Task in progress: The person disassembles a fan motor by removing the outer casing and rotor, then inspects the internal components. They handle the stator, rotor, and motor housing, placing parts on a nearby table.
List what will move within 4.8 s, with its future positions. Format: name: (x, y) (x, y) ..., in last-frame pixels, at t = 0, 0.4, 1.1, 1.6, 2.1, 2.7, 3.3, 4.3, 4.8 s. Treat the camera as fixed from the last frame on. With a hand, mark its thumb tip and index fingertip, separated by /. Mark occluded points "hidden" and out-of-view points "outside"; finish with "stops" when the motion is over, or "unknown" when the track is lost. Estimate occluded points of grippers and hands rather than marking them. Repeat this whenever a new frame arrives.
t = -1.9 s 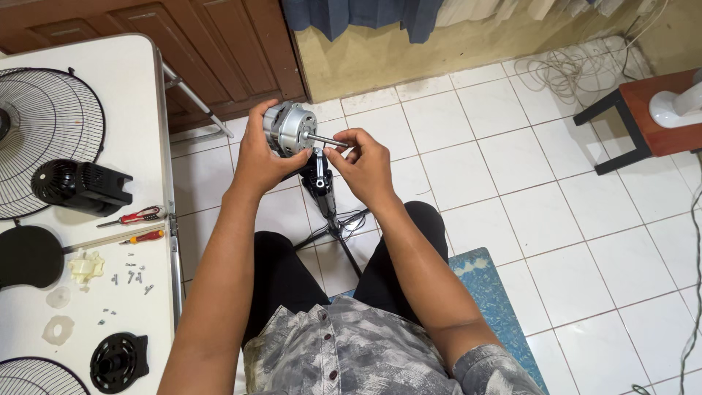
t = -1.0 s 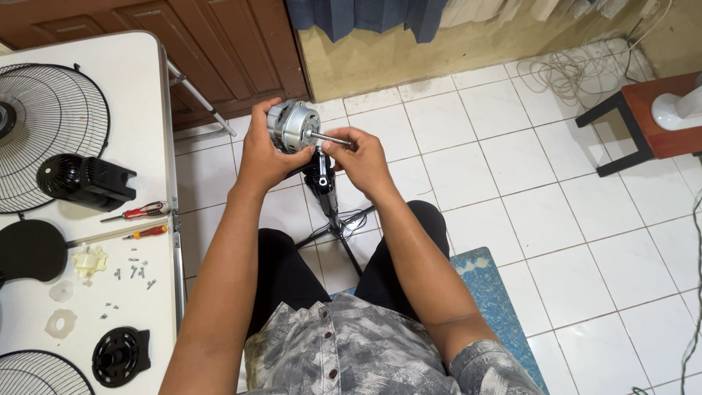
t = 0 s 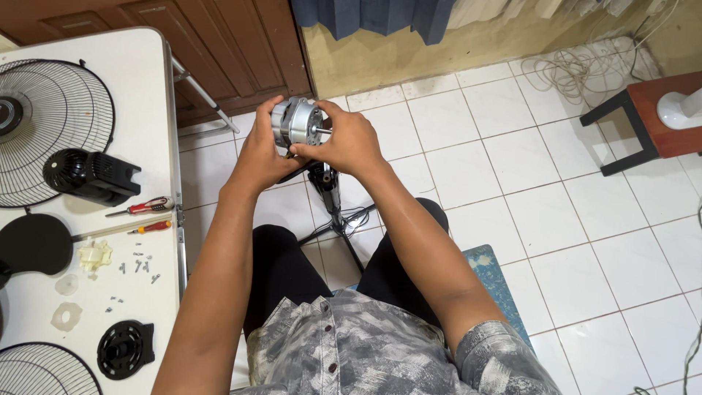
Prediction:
left hand: (311, 159)/(279, 98) (311, 157)/(279, 99) (306, 156)/(277, 101) (300, 156)/(272, 99) (299, 159)/(274, 102) (303, 161)/(275, 101) (311, 147)/(276, 107) (310, 142)/(278, 122) (311, 142)/(279, 124)
right hand: (293, 155)/(319, 104) (297, 153)/(315, 106) (294, 154)/(315, 106) (292, 158)/(317, 107) (293, 160)/(320, 110) (306, 156)/(325, 111) (315, 152)/(323, 125) stops

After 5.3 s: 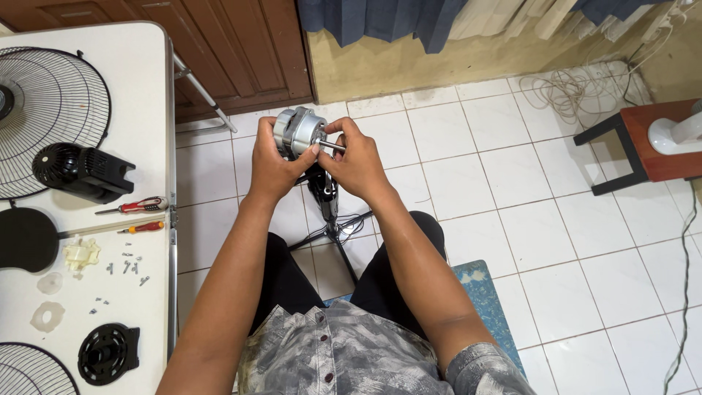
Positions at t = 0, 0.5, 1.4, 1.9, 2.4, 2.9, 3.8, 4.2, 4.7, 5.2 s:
left hand: (318, 148)/(286, 124) (316, 147)/(286, 124) (316, 148)/(287, 125) (317, 149)/(287, 126) (316, 154)/(286, 123) (313, 147)/(288, 124) (316, 156)/(286, 129) (312, 170)/(291, 133) (291, 125)/(293, 111) (292, 129)/(301, 116)
right hand: (322, 153)/(329, 132) (319, 152)/(328, 132) (320, 149)/(329, 131) (321, 150)/(329, 133) (329, 154)/(327, 138) (323, 154)/(325, 132) (327, 144)/(334, 139) (326, 161)/(329, 118) (302, 163)/(321, 110) (309, 170)/(328, 126)

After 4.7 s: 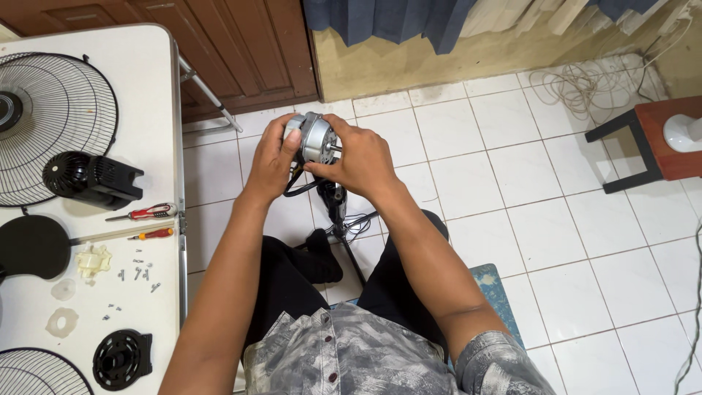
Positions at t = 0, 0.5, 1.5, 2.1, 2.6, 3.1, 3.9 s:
left hand: (296, 132)/(298, 116) (297, 136)/(306, 120) (295, 166)/(285, 143) (306, 163)/(290, 117) (298, 163)/(284, 116) (297, 155)/(283, 116) (305, 150)/(286, 123)
right hand: (308, 169)/(326, 115) (314, 176)/(334, 132) (332, 161)/(306, 111) (342, 140)/(347, 147) (351, 131)/(350, 147) (347, 131)/(342, 141) (316, 166)/(344, 121)

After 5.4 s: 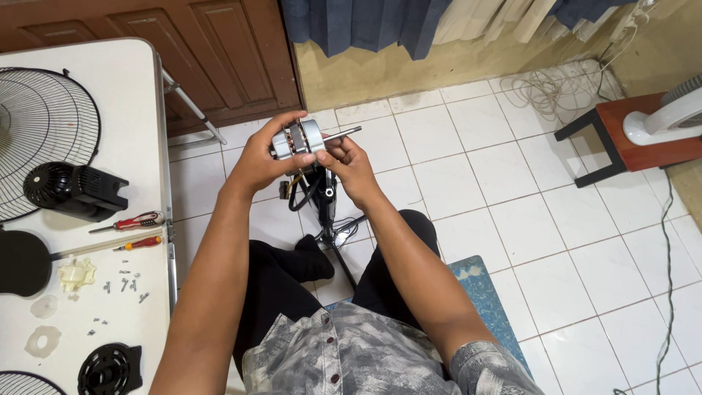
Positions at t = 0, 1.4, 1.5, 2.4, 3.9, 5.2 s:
silver fan motor: (297, 140) (282, 140) (282, 147) (292, 165) (340, 135) (343, 121)
black fan stand: (326, 208) (327, 203) (327, 203) (335, 208) (387, 184) (387, 184)
left hand: (312, 162)/(304, 116) (299, 147)/(279, 114) (300, 156)/(279, 121) (310, 175)/(283, 144) (349, 163)/(322, 121) (338, 128)/(329, 100)
right hand: (320, 152)/(318, 138) (326, 176)/(317, 161) (334, 174)/(317, 159) (320, 181)/(330, 146) (357, 166)/(372, 114) (350, 143)/(358, 97)

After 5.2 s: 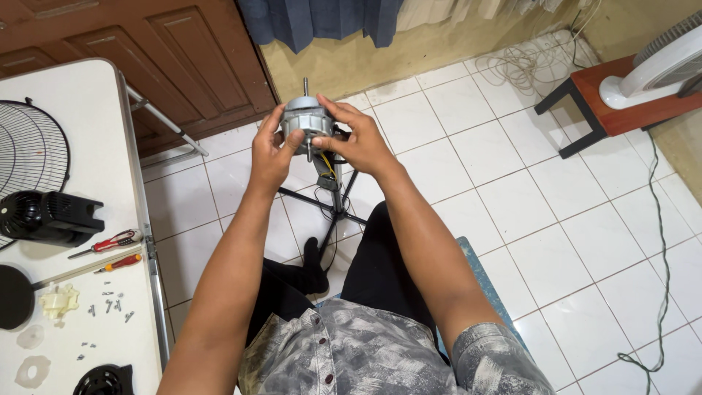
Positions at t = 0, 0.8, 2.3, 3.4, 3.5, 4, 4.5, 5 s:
silver fan motor: (306, 123) (315, 106) (318, 110) (317, 114) stops
left hand: (301, 131)/(291, 103) (297, 111)/(294, 85) (306, 118)/(296, 88) (301, 92)/(313, 89) (299, 92)/(313, 89) (301, 91)/(314, 92) (300, 92)/(315, 94) (294, 92)/(310, 93)
right hand: (315, 145)/(318, 97) (323, 119)/(331, 81) (306, 142)/(341, 100) (307, 140)/(339, 101) (305, 143)/(338, 101) (306, 144)/(341, 104) (314, 143)/(346, 100) (311, 147)/(341, 101)

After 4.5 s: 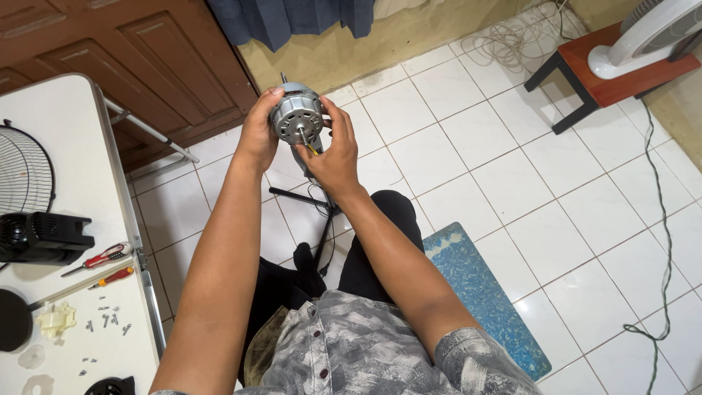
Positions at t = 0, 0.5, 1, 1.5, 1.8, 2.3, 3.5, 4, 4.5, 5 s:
silver fan motor: (296, 114) (295, 114) (295, 118) (288, 124) (287, 122) (290, 127) (284, 128) (278, 131) (250, 135) (254, 142)
black fan stand: (327, 197) (327, 197) (327, 197) (327, 197) (327, 197) (327, 197) (322, 186) (320, 184) (305, 186) (296, 196)
left hand: (276, 91)/(292, 91) (269, 91)/(287, 91) (264, 97)/(279, 95) (283, 104)/(279, 97) (284, 105)/(275, 98) (286, 110)/(273, 103) (279, 114)/(269, 104) (271, 116)/(266, 107) (240, 121)/(238, 107) (243, 129)/(238, 110)
right hand: (295, 142)/(322, 96) (292, 147)/(317, 97) (291, 145)/(319, 102) (289, 159)/(307, 120) (293, 154)/(311, 114) (300, 162)/(310, 103) (316, 153)/(311, 118) (290, 162)/(290, 119) (274, 166)/(284, 129) (269, 176)/(280, 134)

